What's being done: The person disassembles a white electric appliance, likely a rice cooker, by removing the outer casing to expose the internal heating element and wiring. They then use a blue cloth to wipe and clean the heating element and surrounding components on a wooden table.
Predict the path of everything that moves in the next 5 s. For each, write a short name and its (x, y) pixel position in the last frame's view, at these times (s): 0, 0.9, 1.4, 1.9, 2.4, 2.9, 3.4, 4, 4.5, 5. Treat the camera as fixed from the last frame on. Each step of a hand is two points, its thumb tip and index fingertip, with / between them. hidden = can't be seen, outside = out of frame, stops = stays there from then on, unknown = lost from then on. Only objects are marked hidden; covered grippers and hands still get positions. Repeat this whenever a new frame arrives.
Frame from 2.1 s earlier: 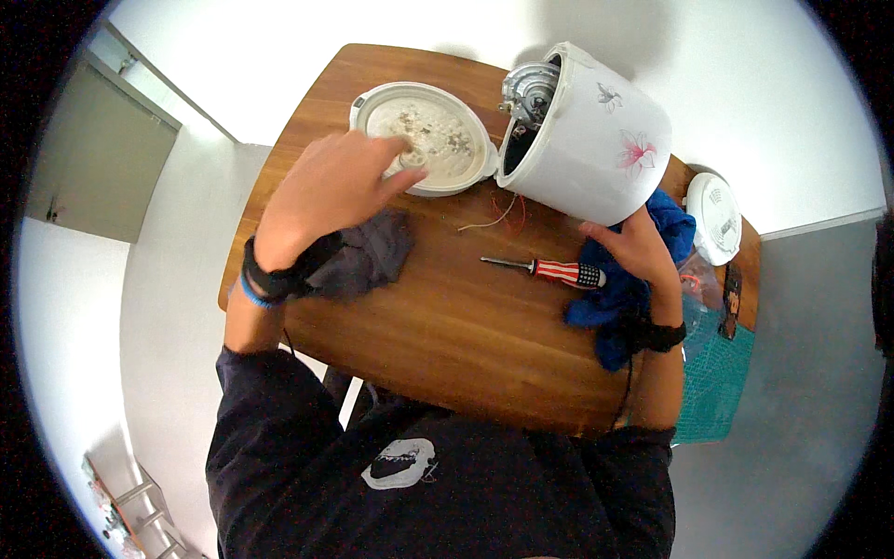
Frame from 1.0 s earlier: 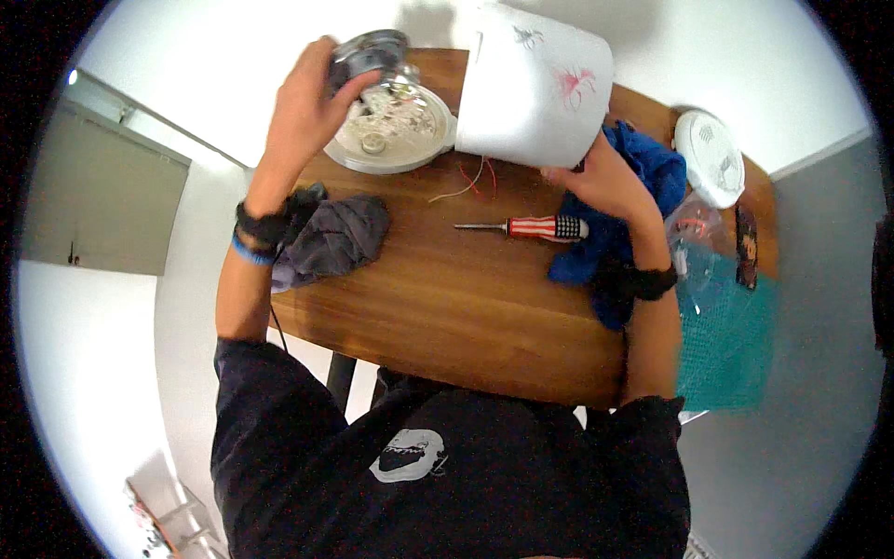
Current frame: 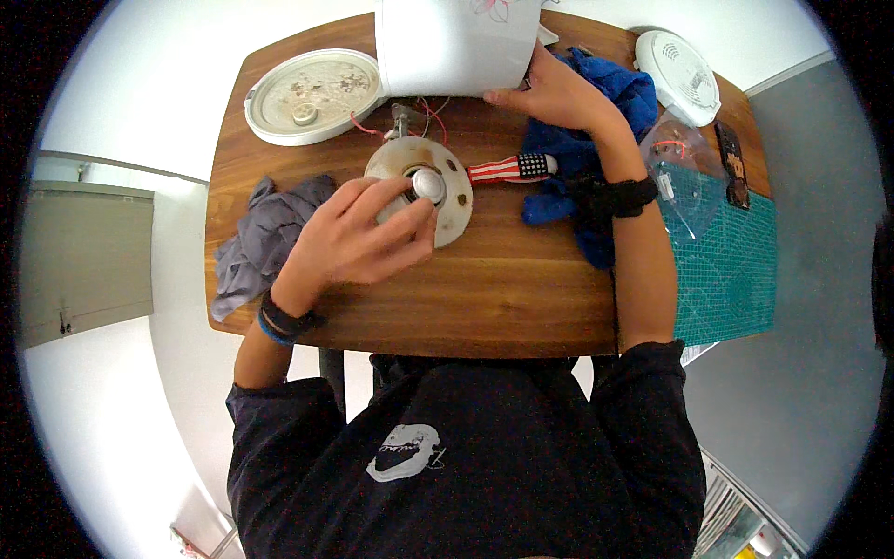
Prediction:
round metal heating plate with switch lever: (420, 191) (463, 165) (432, 131) (439, 163) (445, 161) (442, 167) stops
blue cloth: (584, 151) (584, 151) (584, 151) (584, 151) (576, 146) (535, 163) (537, 170) (536, 174) stops
left hand: (404, 221)/(424, 225) (449, 180)/(462, 147) (432, 144)/(414, 115) (429, 145)/(420, 130) (449, 163)/(416, 151) (452, 162)/(415, 152) (436, 162)/(423, 152) (416, 176)/(422, 153) stops
right hand: (486, 97)/(495, 37) (480, 102)/(489, 36) (477, 100)/(488, 34) (559, 138)/(552, 76) (601, 100)/(598, 86) (487, 175)/(465, 145) (504, 167)/(475, 152) (502, 174)/(477, 165) (499, 160)/(473, 150) (503, 158)/(483, 161)

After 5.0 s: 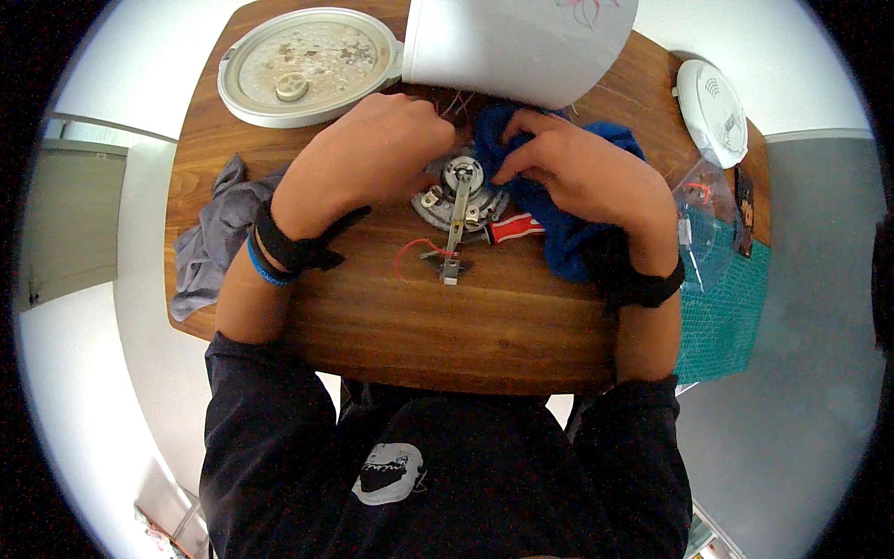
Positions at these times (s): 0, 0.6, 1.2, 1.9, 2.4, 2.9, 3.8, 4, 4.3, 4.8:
blue cloth: (552, 200) (553, 204) (553, 197) (546, 198) (571, 199) (551, 217) (544, 234) (546, 224) (547, 224) (540, 226)
left hand: (418, 171)/(423, 155) (416, 167)/(432, 152) (428, 162)/(451, 142) (429, 202)/(467, 183) (459, 194)/(476, 167) (452, 194)/(473, 169) (450, 195)/(470, 182) (446, 186)/(468, 177) (443, 184)/(474, 176) (433, 184)/(474, 181)
right hand: (526, 174)/(502, 174) (527, 175)/(501, 171) (541, 154)/(504, 153) (510, 183)/(490, 144) (572, 147)/(544, 127) (534, 194)/(530, 161) (536, 196)/(508, 183) (534, 183)/(505, 164) (539, 183)/(506, 173) (521, 182)/(491, 160)

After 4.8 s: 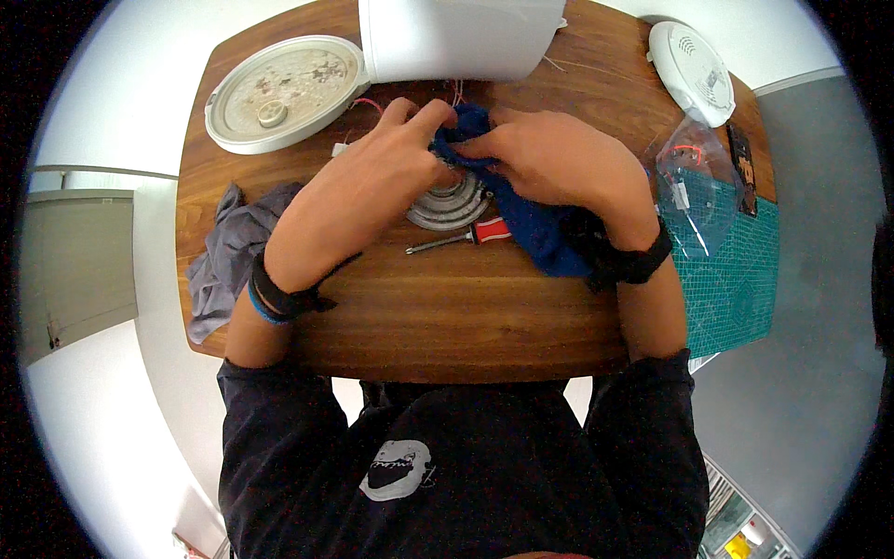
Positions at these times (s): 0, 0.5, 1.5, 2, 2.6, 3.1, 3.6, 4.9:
round metal heating plate with switch lever: (447, 183) (444, 183) (438, 165) (441, 160) stops
blue cloth: (528, 210) (530, 212) (537, 217) (532, 218) (533, 211) (525, 230) (528, 227) (568, 193)
left hand: (411, 183)/(452, 174) (412, 182)/(455, 175) (404, 171)/(444, 156) (392, 172)/(446, 130) (390, 166)/(448, 134) (407, 179)/(451, 148) (402, 175)/(451, 151) (417, 192)/(450, 157)
right hand: (501, 168)/(469, 153) (498, 173)/(460, 153) (521, 182)/(494, 166) (515, 179)/(491, 162) (521, 169)/(492, 154) (504, 193)/(476, 178) (511, 187)/(483, 171) (552, 132)/(559, 123)

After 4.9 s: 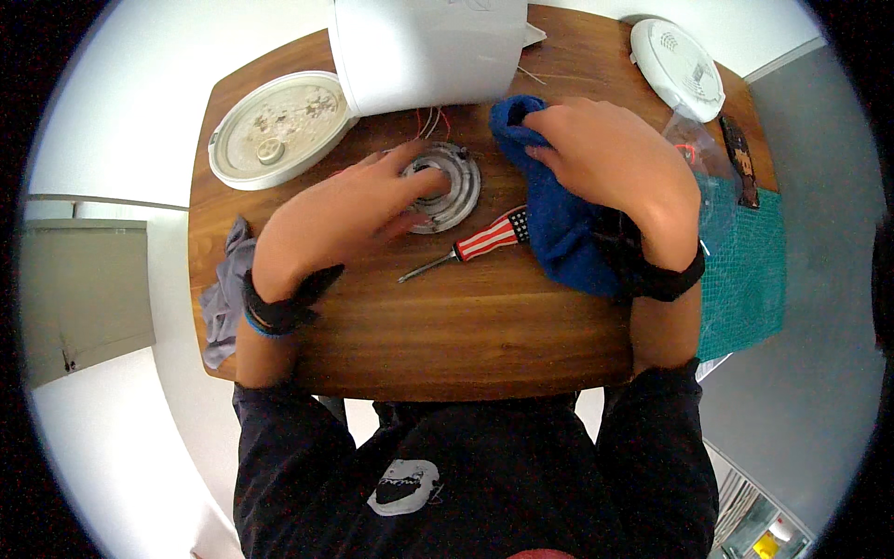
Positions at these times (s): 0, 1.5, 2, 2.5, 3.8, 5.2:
round metal heating plate with switch lever: (436, 187) (424, 171) (415, 169) (407, 178) (416, 177) (404, 154)
blue cloth: (559, 207) (489, 205) (509, 229) (491, 233) (505, 235) (486, 233)
left hand: (412, 217)/(441, 181) (441, 215)/(411, 129) (424, 219)/(408, 123) (415, 228)/(415, 122) (423, 232)/(431, 120) (418, 240)/(422, 76)
right hand: (537, 148)/(545, 137) (481, 230)/(448, 154) (495, 216)/(456, 163) (465, 202)/(448, 148) (484, 185)/(477, 153) (479, 191)/(455, 155)

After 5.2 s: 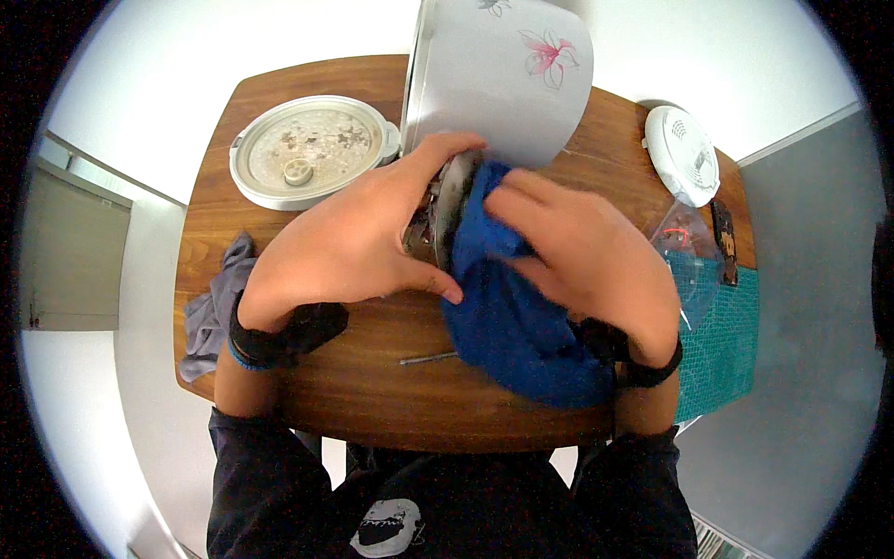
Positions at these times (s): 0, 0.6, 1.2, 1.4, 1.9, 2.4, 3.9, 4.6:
round metal heating plate with switch lever: (447, 212) (458, 221) (457, 221) (459, 231) (469, 240) (484, 258) (453, 262) (461, 268)
blue cloth: (510, 300) (520, 293) (524, 294) (524, 300) (564, 264) (574, 286) (542, 279) (548, 264)
left hand: (444, 297)/(479, 140) (460, 297)/(502, 147) (454, 293)/(500, 134) (460, 297)/(505, 146) (455, 298)/(516, 182) (462, 283)/(510, 229) (433, 256)/(442, 214) (422, 270)/(429, 228)
right hand: (507, 260)/(495, 224) (535, 237)/(516, 204) (520, 225)/(504, 186) (522, 240)/(505, 200) (600, 191)/(581, 155) (600, 192)/(569, 180) (488, 278)/(457, 215) (470, 276)/(458, 247)

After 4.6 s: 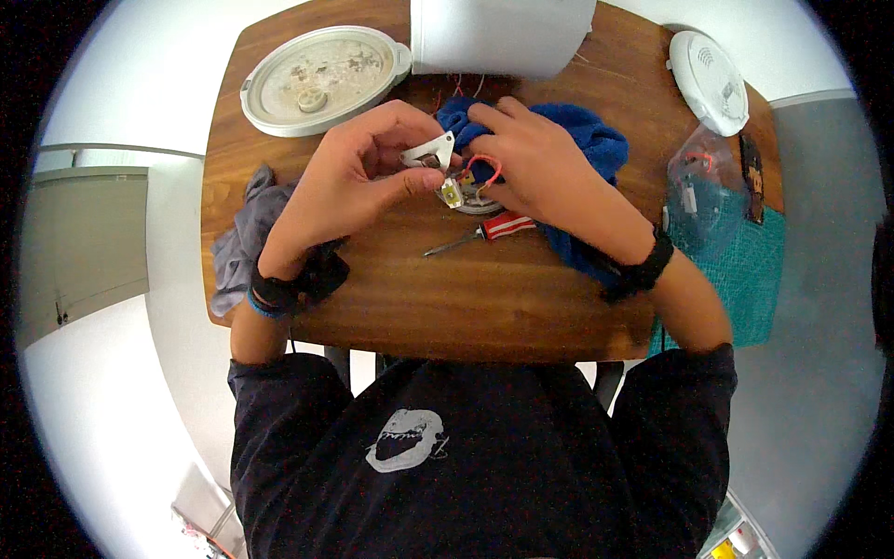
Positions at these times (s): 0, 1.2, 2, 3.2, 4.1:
round metal heating plate with switch lever: (475, 176) (500, 184) (499, 176) (479, 179) (488, 176)
blue cloth: (566, 175) (589, 181) (608, 210) (589, 237) (592, 212)
left hand: (437, 179)/(442, 140) (460, 224)/(514, 186) (507, 182)/(505, 163) (476, 158)/(468, 110) (459, 149)/(480, 104)
right hand: (488, 186)/(475, 158) (562, 131)/(568, 99) (572, 147)/(585, 124) (503, 174)/(518, 159) (541, 132)/(543, 124)

